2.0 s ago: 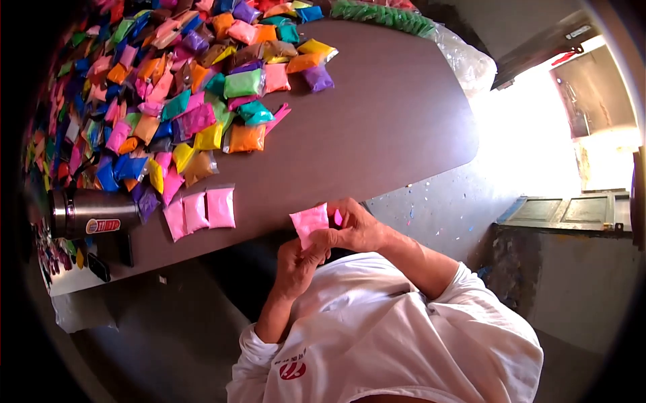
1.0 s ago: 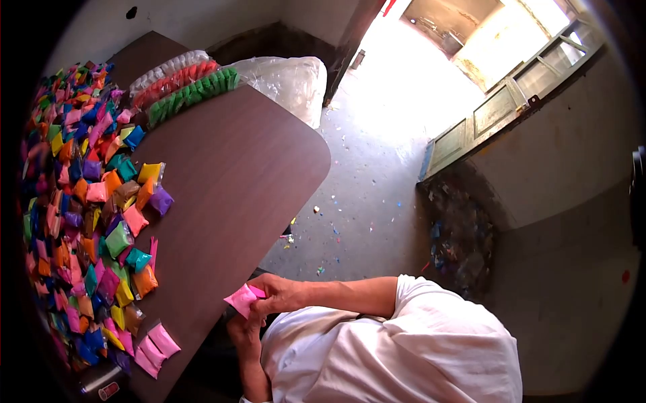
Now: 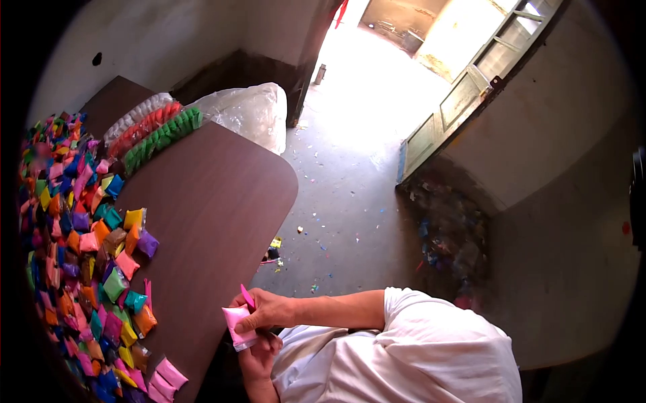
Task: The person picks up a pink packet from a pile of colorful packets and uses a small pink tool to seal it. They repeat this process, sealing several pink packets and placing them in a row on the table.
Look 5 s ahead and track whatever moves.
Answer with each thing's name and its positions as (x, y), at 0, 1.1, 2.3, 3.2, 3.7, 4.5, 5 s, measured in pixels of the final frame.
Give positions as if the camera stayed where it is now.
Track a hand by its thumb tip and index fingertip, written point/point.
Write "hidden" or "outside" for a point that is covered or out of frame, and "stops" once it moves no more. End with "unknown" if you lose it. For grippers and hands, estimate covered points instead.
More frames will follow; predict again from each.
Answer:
light pink packet: (239, 326) (254, 317) (249, 319) (235, 333) (234, 338) (209, 341) (207, 338)
small pink plastic tool: (247, 296) (263, 317) (267, 319) (253, 321) (244, 315) (226, 309) (208, 314)
left hand: (233, 335)/(260, 332) (243, 332)/(263, 332) (245, 336)/(264, 340) (233, 347)/(254, 359) (234, 352)/(254, 364) (213, 351)/(239, 358) (209, 348)/(234, 356)
right hand: (237, 330)/(233, 321) (251, 329)/(262, 337) (255, 333)/(260, 342) (241, 334)/(246, 341) (233, 331)/(245, 335) (222, 317)/(228, 310) (220, 313)/(216, 308)

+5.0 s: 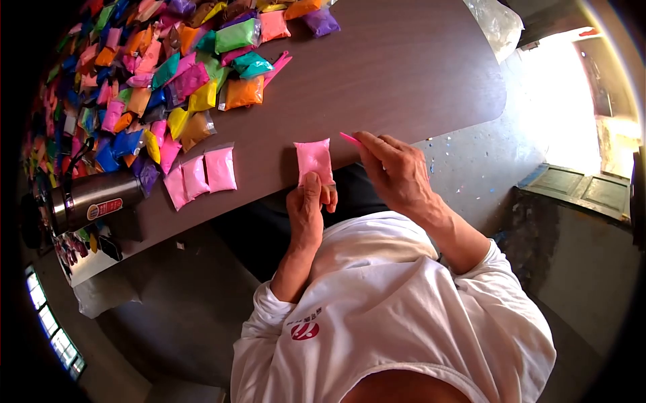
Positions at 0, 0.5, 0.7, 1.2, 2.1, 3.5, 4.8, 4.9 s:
light pink packet: (314, 161) (315, 157) (315, 157) (316, 157) (315, 161) (297, 163) (302, 171) (301, 169)
small pink plastic tool: (349, 139) (326, 148) (330, 131) (327, 133) (312, 144) (306, 147) (285, 171) (291, 170)
left hand: (308, 174)/(323, 203) (315, 170)/(327, 202) (317, 169)/(328, 201) (318, 169)/(329, 201) (325, 172)/(335, 191) (295, 172)/(307, 205) (300, 180)/(327, 195) (301, 179)/(327, 194)
right hand: (367, 149)/(367, 141) (344, 152)/(351, 151) (346, 140)/(354, 140) (345, 139)/(351, 138) (332, 148)/(335, 144) (325, 145)/(329, 143) (306, 169)/(306, 169) (303, 167)/(303, 166)

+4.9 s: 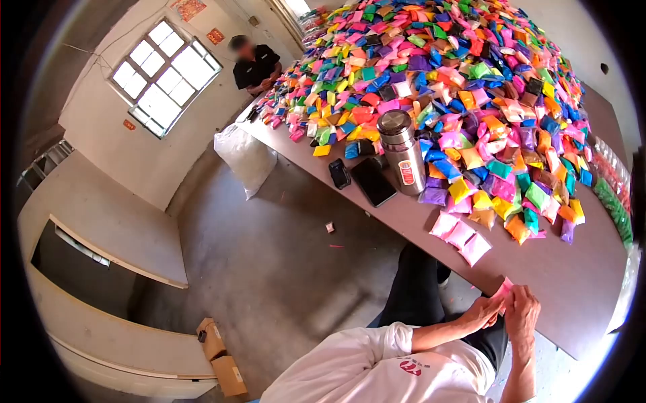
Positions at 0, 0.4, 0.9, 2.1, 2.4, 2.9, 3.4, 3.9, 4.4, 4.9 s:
small pink plastic tool: (509, 288) (514, 283) (518, 279) (516, 278) (529, 275) (524, 278) (523, 282) (527, 285) (525, 281) (519, 289)
left hand: (500, 297)/(494, 317) (505, 290)/(497, 308) (501, 292)/(493, 311) (503, 298)/(494, 314) (500, 303)/(495, 306) (503, 306)/(496, 308) (505, 309)/(506, 302) (501, 314)/(489, 319) (506, 305)/(497, 322) (504, 297)/(490, 319)
right hand: (514, 293)/(514, 292) (522, 291)/(521, 290) (527, 282)/(527, 285) (522, 285)/(524, 282) (535, 280)/(534, 280) (530, 287)/(532, 283) (523, 288)/(532, 285) (520, 294)/(525, 282) (520, 290)/(519, 286) (523, 297)/(524, 295)

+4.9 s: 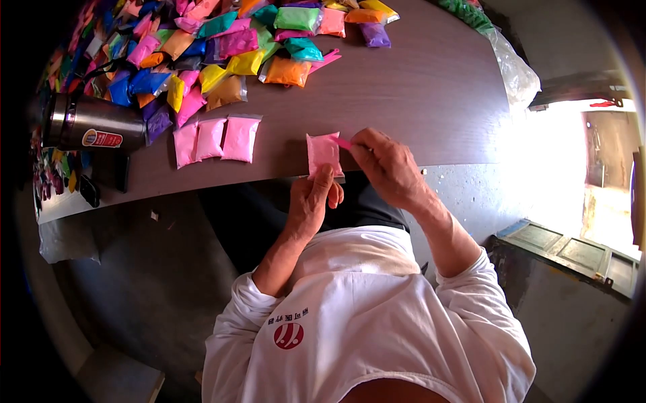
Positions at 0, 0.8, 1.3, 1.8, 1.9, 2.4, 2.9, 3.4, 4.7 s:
small pink plastic tool: (343, 143) (327, 125) (309, 145) (305, 133) (317, 116) (327, 151) (329, 125) (310, 147) (314, 121)
right hand: (357, 150)/(358, 145) (349, 126)/(349, 124) (331, 148)/(331, 143) (326, 126)/(330, 127) (334, 121)/(337, 121) (344, 148)/(346, 144) (343, 127)/(348, 126) (328, 155)/(334, 151) (331, 124)/(336, 120)

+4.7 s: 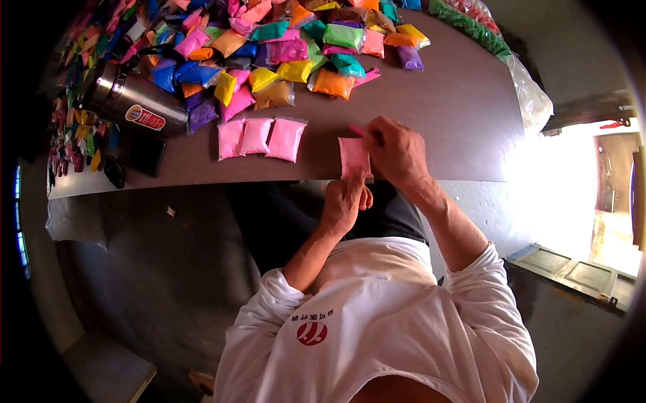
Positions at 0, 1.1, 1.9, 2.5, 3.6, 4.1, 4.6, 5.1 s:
light pink packet: (354, 156) (363, 153) (341, 139) (324, 143) (317, 137) stops
small pink plastic tool: (357, 130) (374, 137) (344, 137) (314, 124) hidden hidden hidden (397, 55)
light pink packet: hidden hidden hidden hidden hidden hidden outside (366, 72)
left hand: (362, 170)/(362, 204) (348, 171)/(348, 202) (332, 189)/(333, 209) (317, 186)/(317, 202) (314, 180)/(314, 187) (311, 179)/(309, 185) (313, 183)/(309, 193) (328, 188)/(328, 204)
right hand: (372, 134)/(377, 132) (384, 145)/(384, 135) (348, 145)/(360, 140) (330, 147)/(328, 123) outside outside outside (387, 63)/(384, 77)

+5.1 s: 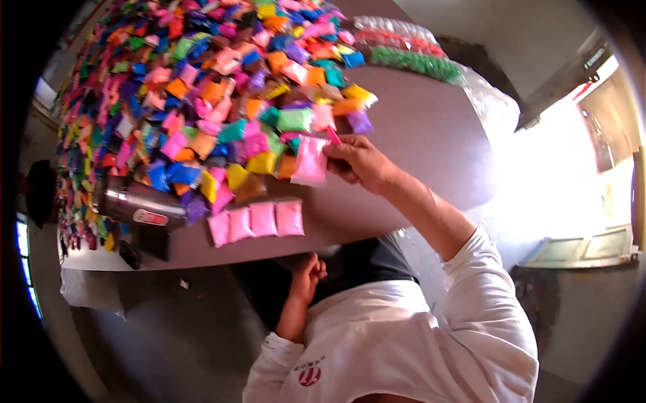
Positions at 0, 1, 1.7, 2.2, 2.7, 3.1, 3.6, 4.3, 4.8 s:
small pink plastic tool: (333, 136) (370, 221) (378, 215) (385, 221) (377, 225) (372, 227) (364, 234) (387, 236) (399, 223)
light pink packet: (310, 160) (354, 238) (357, 238) (359, 235) (354, 237) (351, 239) (349, 242) (366, 247) (375, 233)
left hand: (312, 254)/(314, 268) (352, 244)/(364, 257) (361, 251)/(367, 259) (362, 248)/(366, 265) (359, 251)/(362, 266) (355, 253)/(360, 269) (353, 255)/(357, 270) (373, 263)/(376, 265) (380, 249)/(381, 240)
right hand: (326, 147)/(326, 159) (370, 232)/(364, 235) (359, 227)/(353, 230) (368, 230)/(359, 233) (361, 236)/(356, 244) (351, 236)/(350, 237) (347, 240)/(348, 241) (367, 248)/(368, 250) (384, 232)/(381, 226)

